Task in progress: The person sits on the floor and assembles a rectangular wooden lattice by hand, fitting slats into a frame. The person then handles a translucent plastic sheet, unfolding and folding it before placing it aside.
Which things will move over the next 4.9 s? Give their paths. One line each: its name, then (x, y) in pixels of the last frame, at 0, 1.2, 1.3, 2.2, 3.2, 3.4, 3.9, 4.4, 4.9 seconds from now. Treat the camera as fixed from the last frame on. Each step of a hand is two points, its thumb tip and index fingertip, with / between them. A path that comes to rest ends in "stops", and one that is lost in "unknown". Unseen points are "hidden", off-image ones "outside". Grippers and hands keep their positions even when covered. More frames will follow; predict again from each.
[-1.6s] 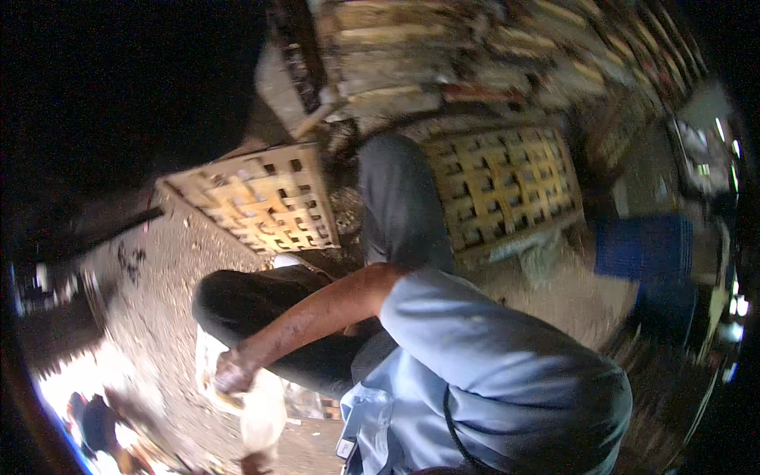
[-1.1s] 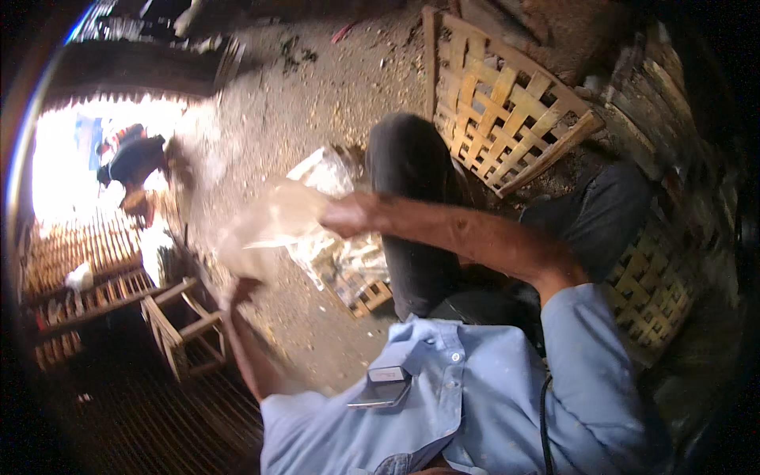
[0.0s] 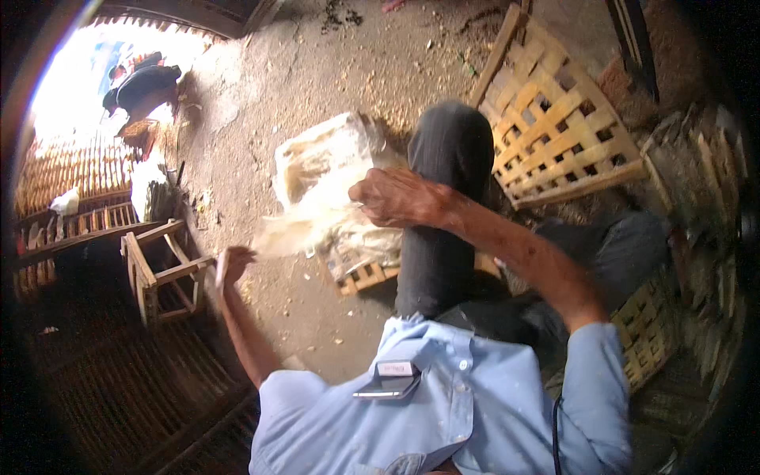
translucent plastic sheet: (315, 223) (192, 142) (216, 134) (232, 135) (345, 100) (337, 68) (284, 127) (251, 169) (251, 138)
left hand: (235, 247)/(234, 243) (114, 97)/(115, 80) (123, 95)/(123, 79) (119, 112)/(113, 96) (274, 28)/(281, 12) (210, 32)/(222, 23) (138, 97)/(149, 84) (130, 132)/(134, 122) (157, 128)/(116, 124)
right hand: (345, 192)/(338, 191) (299, 82)/(320, 67) (343, 82)/(361, 58) (276, 90)/(293, 87) (328, 19)/(349, 11) outside (377, 2)/outside (279, 108)/(274, 25) (280, 13)/(280, 4)

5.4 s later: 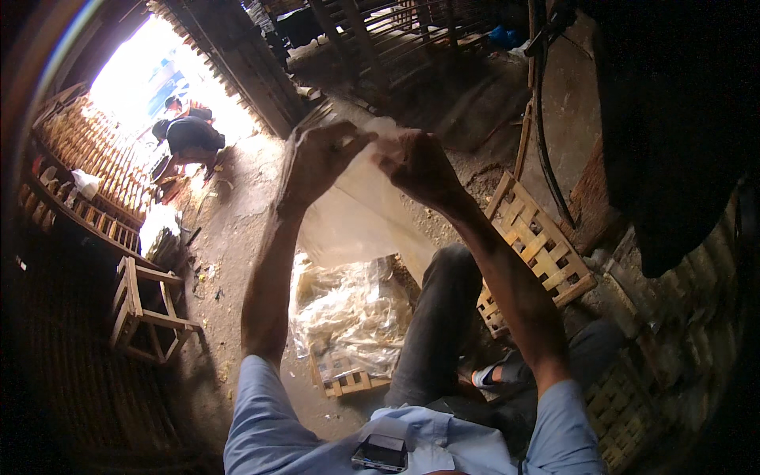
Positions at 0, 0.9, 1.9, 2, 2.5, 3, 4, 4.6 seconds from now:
translucent plastic sheet: (356, 208) (336, 201) (319, 208) (333, 200) (404, 203) (408, 204) (265, 210) (480, 313)
left hand: (360, 136)/(358, 131) (300, 131)/(304, 121) (189, 162)/(175, 157) (224, 171)/(195, 155) (350, 167)/(357, 159) (381, 232)/(377, 220) (298, 266)/(294, 262) (315, 224)/(313, 211)
right hand: (372, 166)/(384, 154) (356, 163)/(362, 158) (439, 176)/(442, 174) (424, 160)/(424, 154) (463, 160)/(459, 136) (418, 143)/(426, 142) (330, 305)/(326, 284) (597, 347)/(593, 322)

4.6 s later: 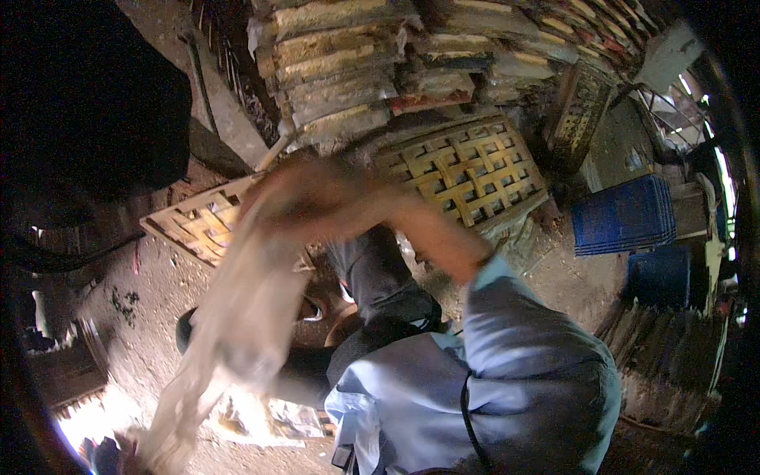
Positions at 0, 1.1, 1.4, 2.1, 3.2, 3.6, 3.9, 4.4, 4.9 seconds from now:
translucent plastic sheet: (237, 327) (489, 159) (479, 180) (455, 187) (451, 192) stops
woven wooden lattice panel: (214, 223) (214, 223) (214, 223) (214, 223) (214, 223) (214, 223) (214, 223) (220, 257) (200, 217)
left hand: (155, 432)/(145, 429) (421, 198)/(429, 189) (405, 172)/(408, 167) (392, 199)/(384, 165) (384, 168)/(373, 165) (392, 203)/(388, 186) (196, 334)/(184, 316) (199, 369)/(195, 358) (204, 340)/(198, 335)
right hand: (270, 253)/(247, 240) (616, 170)/(612, 163) (591, 138)/(593, 135) (502, 162)/(518, 155) (500, 131)/(505, 128) (430, 127)/(427, 121) (257, 157)/(258, 146) (240, 224)/(247, 208) (347, 153)/(350, 97)

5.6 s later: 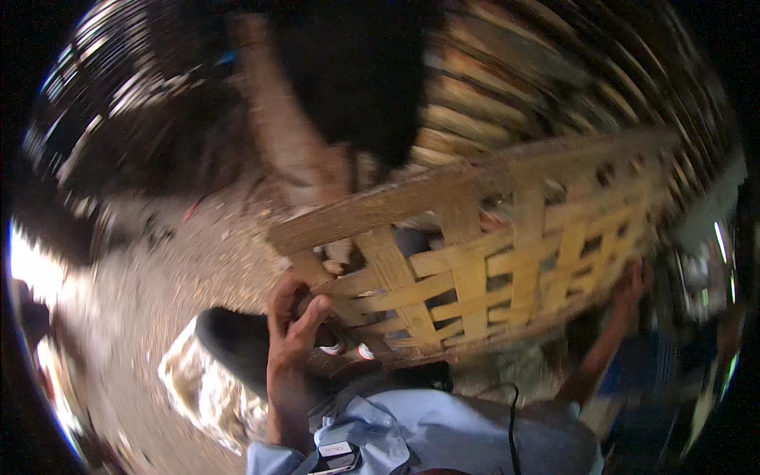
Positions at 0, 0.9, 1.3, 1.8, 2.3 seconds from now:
woven wooden lattice panel: (487, 255) (482, 263) (417, 233) (299, 247) (186, 234)
left hand: (327, 297)/(322, 269) (307, 276)/(318, 268) (243, 296)/(248, 285) (223, 291)/(227, 288) (143, 319)/(162, 296)
right hand: (639, 263)/(642, 253) (604, 280)/(614, 271) (599, 221)/(606, 206) (304, 276)/(288, 203) (314, 283)/(317, 224)

